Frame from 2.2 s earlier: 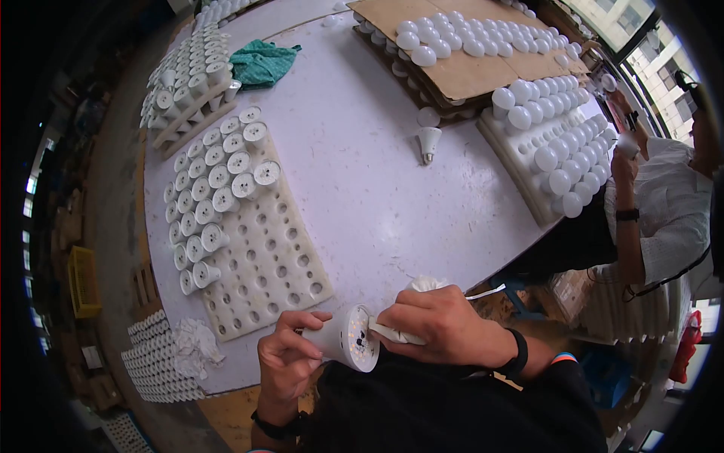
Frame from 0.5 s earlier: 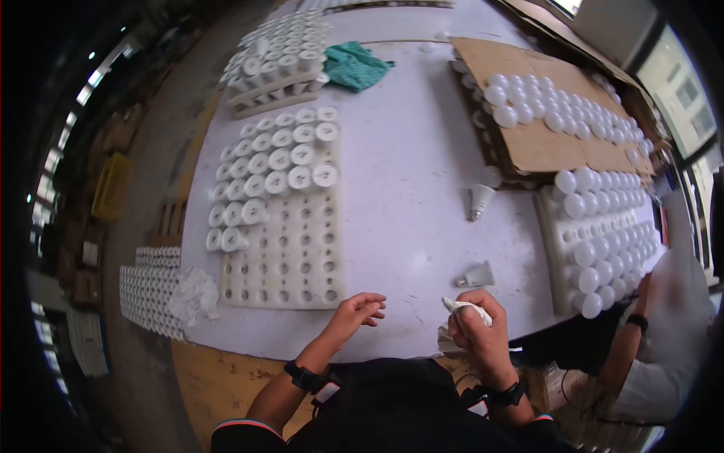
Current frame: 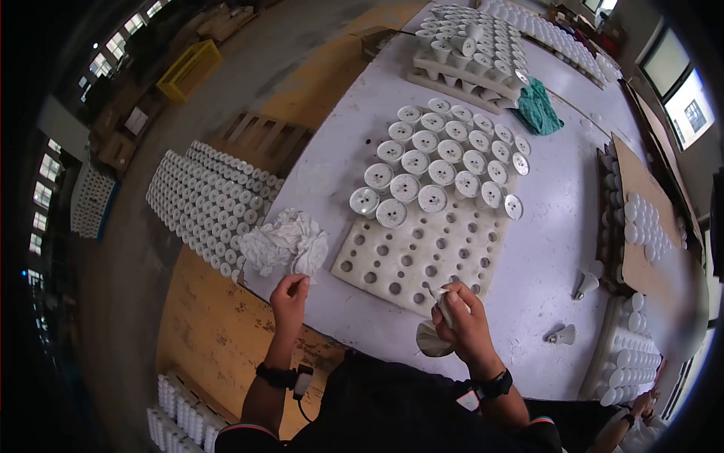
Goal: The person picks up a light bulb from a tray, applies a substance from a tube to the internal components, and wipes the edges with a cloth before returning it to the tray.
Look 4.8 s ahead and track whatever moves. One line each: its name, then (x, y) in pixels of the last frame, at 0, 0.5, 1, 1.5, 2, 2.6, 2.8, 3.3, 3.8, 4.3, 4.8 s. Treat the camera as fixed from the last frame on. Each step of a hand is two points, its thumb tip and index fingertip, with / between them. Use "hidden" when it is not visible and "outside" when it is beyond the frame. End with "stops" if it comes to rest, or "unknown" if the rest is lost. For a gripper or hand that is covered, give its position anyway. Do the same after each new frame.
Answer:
white glue piping bag: (439, 324) (351, 280) (322, 274) (315, 289) (315, 285) (323, 284) (356, 294) (481, 350) (556, 385) (571, 386) (566, 391)
crumpled white cloth: (285, 243) (290, 244) (309, 258) (309, 258) (303, 268) (297, 262) (285, 262) stops
white LED bulb body: (364, 202) (364, 202) (364, 202) (364, 202) (364, 202) (364, 202) (364, 202) (362, 209) (500, 368) (544, 387) (551, 391)
left hand: (308, 283)/(311, 282) (265, 245)/(255, 240) (277, 265)/(281, 267) (285, 275)/(284, 266) (263, 265)/(263, 258) (254, 263)/(243, 251) (310, 252)/(310, 244) (376, 220)/(364, 204) (479, 347)/(495, 350) (515, 356)/(522, 374) (513, 358)/(514, 374)
right hand: (452, 293)/(444, 296) (356, 248)/(348, 259) (322, 247)/(316, 261) (300, 261)/(298, 269) (310, 263)/(307, 273) (312, 289)/(313, 271) (340, 297)/(343, 279) (470, 344)/(479, 329) (539, 388)/(558, 370) (546, 392)/(575, 372) (543, 396)/(566, 377)

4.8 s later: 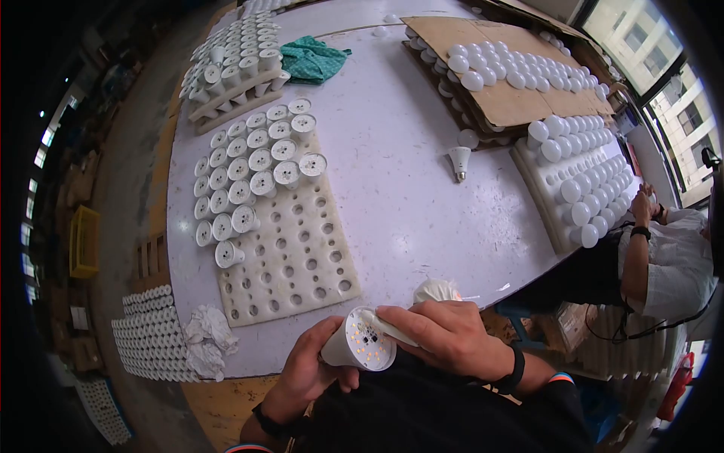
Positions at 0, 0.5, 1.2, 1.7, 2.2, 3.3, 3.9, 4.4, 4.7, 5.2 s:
white glue piping bag: (423, 317) (427, 319) (431, 322) (423, 333) (424, 347) (474, 271) (402, 296) (423, 305) (439, 304) (440, 307)
white LED bulb body: (360, 341) (367, 348) (379, 348) (371, 348) (373, 342) (469, 160) (469, 160) hidden hidden hidden
white LED bulb body: (228, 255) (228, 255) (228, 255) (228, 255) (228, 255) (228, 255) (235, 258) (345, 316) (375, 328) (381, 338)
left hand: (320, 319)/(359, 327) (324, 324)/(357, 328) (332, 355)/(344, 327) (334, 368)/(328, 360) (329, 363)/(309, 350) (354, 247)/(359, 245) (249, 258)/(230, 255) (321, 317)/(355, 297) (335, 313)/(375, 319) (341, 312)/(378, 329)
right hand: (399, 337)/(387, 309) (403, 339)/(389, 315) (410, 340)/(411, 328) (395, 349)/(412, 333) (401, 353)/(410, 338) (466, 272)/(463, 256) (397, 297)/(391, 279) (409, 324)/(399, 291) (417, 326)/(410, 297) (418, 331)/(404, 303)

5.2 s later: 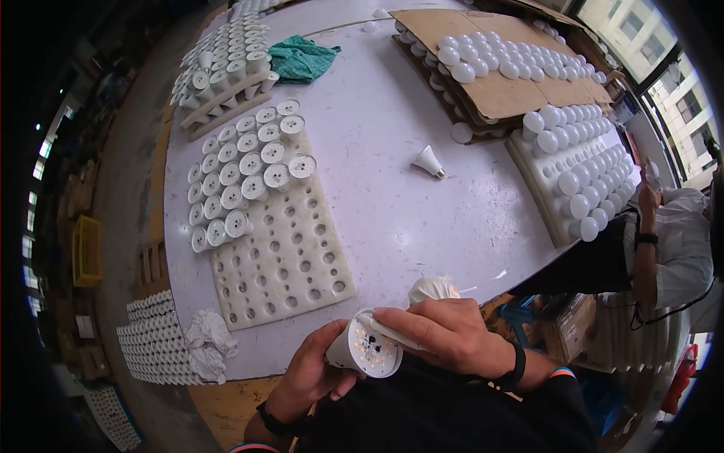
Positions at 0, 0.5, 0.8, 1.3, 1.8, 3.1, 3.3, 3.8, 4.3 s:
white glue piping bag: (423, 314) (428, 311) (428, 312) (425, 321) (449, 313) (402, 293) (402, 302) (413, 330) (417, 341)
white LED bulb body: (364, 345) (363, 342) (365, 336) (366, 336) (355, 287) (446, 185) stops
white LED bulb body: (238, 224) (238, 224) (238, 224) (238, 224) (238, 224) (236, 230) (259, 251) (305, 311) (312, 328)
left hand: (326, 318)/(365, 334) (315, 327)/(348, 322) (330, 351)/(343, 317) (337, 362)/(336, 343) (328, 302)/(334, 272) (256, 230)/(242, 227) (283, 256)/(261, 244) (319, 308)/(283, 282) (325, 322)/(290, 299)
right hand: (403, 338)/(384, 312) (408, 336)/(397, 312) (408, 336)/(407, 318) (396, 341)/(414, 326) (428, 317)/(432, 300) (389, 302)/(380, 281) (391, 311)/(379, 292) (402, 340)/(388, 321) (404, 349)/(392, 329)

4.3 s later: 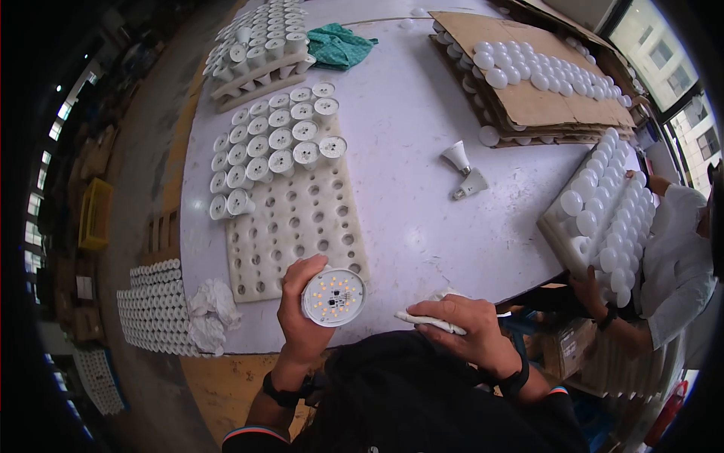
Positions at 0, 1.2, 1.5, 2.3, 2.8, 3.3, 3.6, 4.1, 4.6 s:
white glue piping bag: (437, 322) (401, 281) (401, 284) (413, 287) (419, 292) (419, 296) (416, 298) (431, 310) (526, 285)
white LED bulb body: (333, 298) (344, 297) (345, 311) (353, 317) (357, 308) (360, 313) (356, 311) (362, 306) (458, 251)
left hand: (343, 297)/(314, 266) (311, 290)/(352, 295) (314, 292)/(350, 313) (311, 298)/(348, 306) (322, 323)/(335, 290) (326, 337)/(335, 309) (325, 340)/(328, 320) (330, 332)/(316, 322) (448, 251)/(448, 242)
right hand: (422, 329)/(414, 306) (380, 304)/(367, 270) (390, 308)/(368, 271) (403, 313)/(384, 282) (403, 311)/(403, 295) (393, 314)/(396, 296) (392, 317)/(395, 299) (410, 315)/(420, 299) (510, 290)/(512, 271)

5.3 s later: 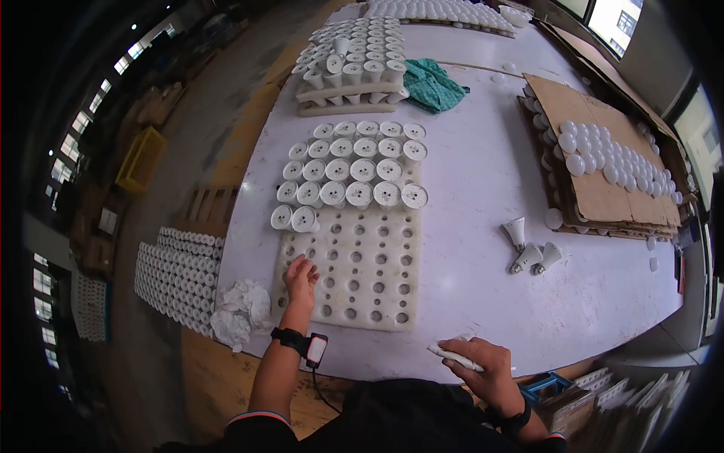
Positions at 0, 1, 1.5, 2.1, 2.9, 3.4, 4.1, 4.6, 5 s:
white glue piping bag: (459, 357) (435, 375) (457, 379) (474, 381) (471, 379) (476, 377) (468, 380) (474, 392) (533, 384)
white LED bulb body: (304, 220) (329, 306) (383, 352) (417, 391) (413, 389) (416, 387) (414, 385) (407, 366) (458, 337)
left hand: (310, 262)/(308, 257) (350, 314)/(322, 282) (363, 351)/(389, 352) (383, 361)/(416, 379) (391, 362)/(414, 389) (380, 375)/(407, 366) (378, 398)/(393, 381) (376, 377)/(381, 350) (448, 328)/(454, 324)
right hand: (446, 362)/(445, 343) (422, 381)/(418, 361) (440, 385)/(444, 367) (447, 396)/(452, 373) (453, 393)/(449, 371) (457, 393)/(458, 376) (442, 393)/(457, 384) (454, 395)/(466, 386) (518, 388)/(527, 370)

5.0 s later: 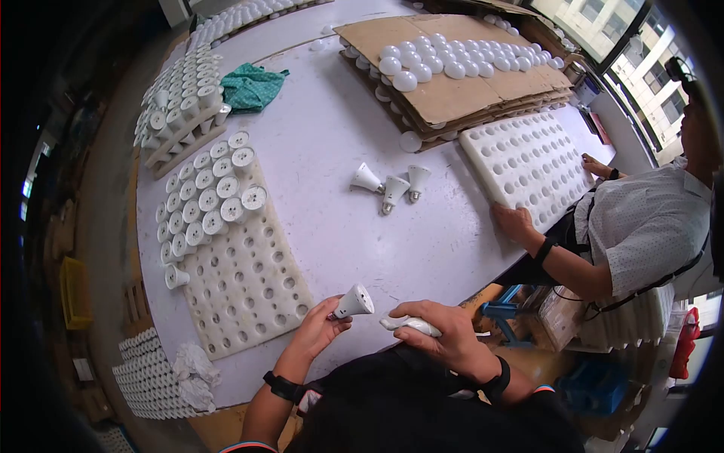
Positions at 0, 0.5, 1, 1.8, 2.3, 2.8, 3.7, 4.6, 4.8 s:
white glue piping bag: (414, 325) (395, 316) (282, 336) (279, 351) (318, 348) (318, 348) (331, 344) (336, 353) (364, 338)
white LED bulb body: (354, 302) (392, 225) stops
white LED bulb body: (175, 277) (175, 277) (172, 279) (189, 318) (275, 365) (289, 374) (283, 371) (283, 370) (281, 320)
left hand: (333, 300)/(342, 292) (319, 276)/(325, 273) (183, 286)/(175, 285) (202, 326)/(193, 310) (252, 363)/(287, 365) (260, 356)/(292, 374) (251, 377)/(273, 352) (272, 390)/(265, 385) (265, 342)/(262, 318)
right hand: (396, 336)/(396, 313) (381, 324)/(374, 307) (276, 338)/(269, 323) (278, 355)/(260, 336) (323, 352)/(293, 330) (319, 367)/(279, 348) (326, 364)/(306, 351) (318, 370)/(324, 358) (347, 349)/(350, 333)

